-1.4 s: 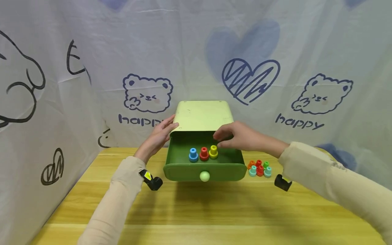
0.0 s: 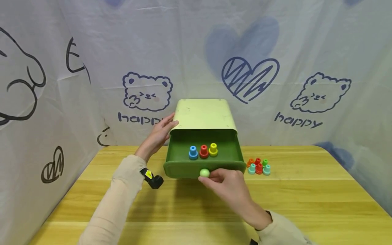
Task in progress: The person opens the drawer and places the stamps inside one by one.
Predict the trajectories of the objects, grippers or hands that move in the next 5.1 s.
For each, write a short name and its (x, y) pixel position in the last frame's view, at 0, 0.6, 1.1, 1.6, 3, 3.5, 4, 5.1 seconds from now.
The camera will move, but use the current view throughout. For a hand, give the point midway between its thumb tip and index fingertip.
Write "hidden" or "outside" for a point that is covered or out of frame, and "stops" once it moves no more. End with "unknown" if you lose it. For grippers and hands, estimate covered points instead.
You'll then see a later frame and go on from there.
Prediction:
green drawer with round knob: (205, 167) (205, 159) (204, 144) (204, 140) (203, 137) stops
right hand: (201, 177) (201, 168) (200, 153) (199, 149) (200, 144) (204, 160) (200, 162) (201, 170)

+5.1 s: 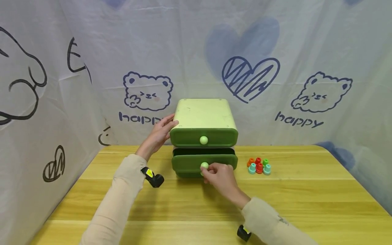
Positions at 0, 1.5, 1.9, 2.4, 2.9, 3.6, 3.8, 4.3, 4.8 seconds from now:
green drawer with round knob: (204, 162) (205, 178) stops
right hand: (201, 170) (203, 194) (201, 199) (206, 200) (235, 169) (264, 155) (266, 159) (263, 164) (262, 167)

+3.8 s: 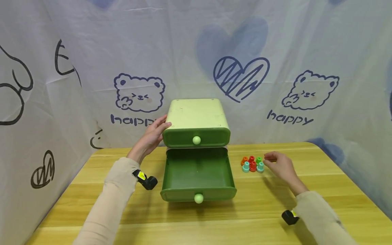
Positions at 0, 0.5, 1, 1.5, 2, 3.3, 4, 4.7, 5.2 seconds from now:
light teal stamp: (260, 167) (260, 167) (260, 168) (265, 166) (256, 160) (228, 158) (205, 169) (192, 172) (191, 172)
right hand: (259, 157) (257, 162) (255, 165) (260, 163) (251, 159) (224, 156) (203, 167) (191, 170) (190, 171)

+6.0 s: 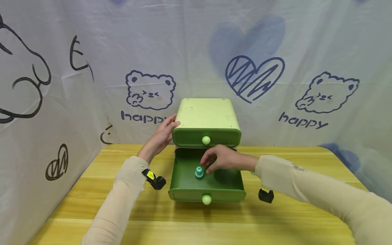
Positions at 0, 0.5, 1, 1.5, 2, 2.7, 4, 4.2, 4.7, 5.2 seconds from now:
right hand: (202, 167) (220, 154) (246, 149) (260, 151) (259, 159) (259, 164) (260, 168) (260, 167) stops

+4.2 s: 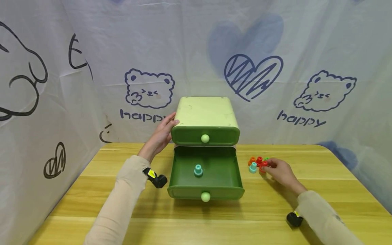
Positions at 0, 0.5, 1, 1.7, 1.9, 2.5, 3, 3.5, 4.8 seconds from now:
red stamp: (263, 167) (264, 165) (261, 165) (253, 164) (252, 164) (249, 162) (243, 159) (231, 161) (212, 168)
right hand: (259, 165) (258, 163) (256, 163) (248, 163) (247, 163) (244, 161) (239, 158) (228, 160) (210, 167)

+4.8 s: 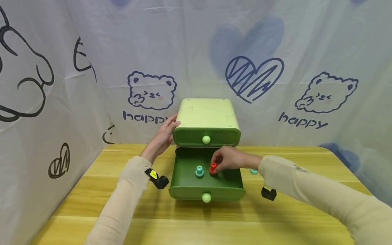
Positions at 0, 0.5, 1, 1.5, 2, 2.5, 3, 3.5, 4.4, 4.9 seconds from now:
right hand: (211, 167) (208, 169) (206, 170) (206, 168) (213, 162) (233, 147) (246, 148) (249, 158) (250, 165) (249, 168)

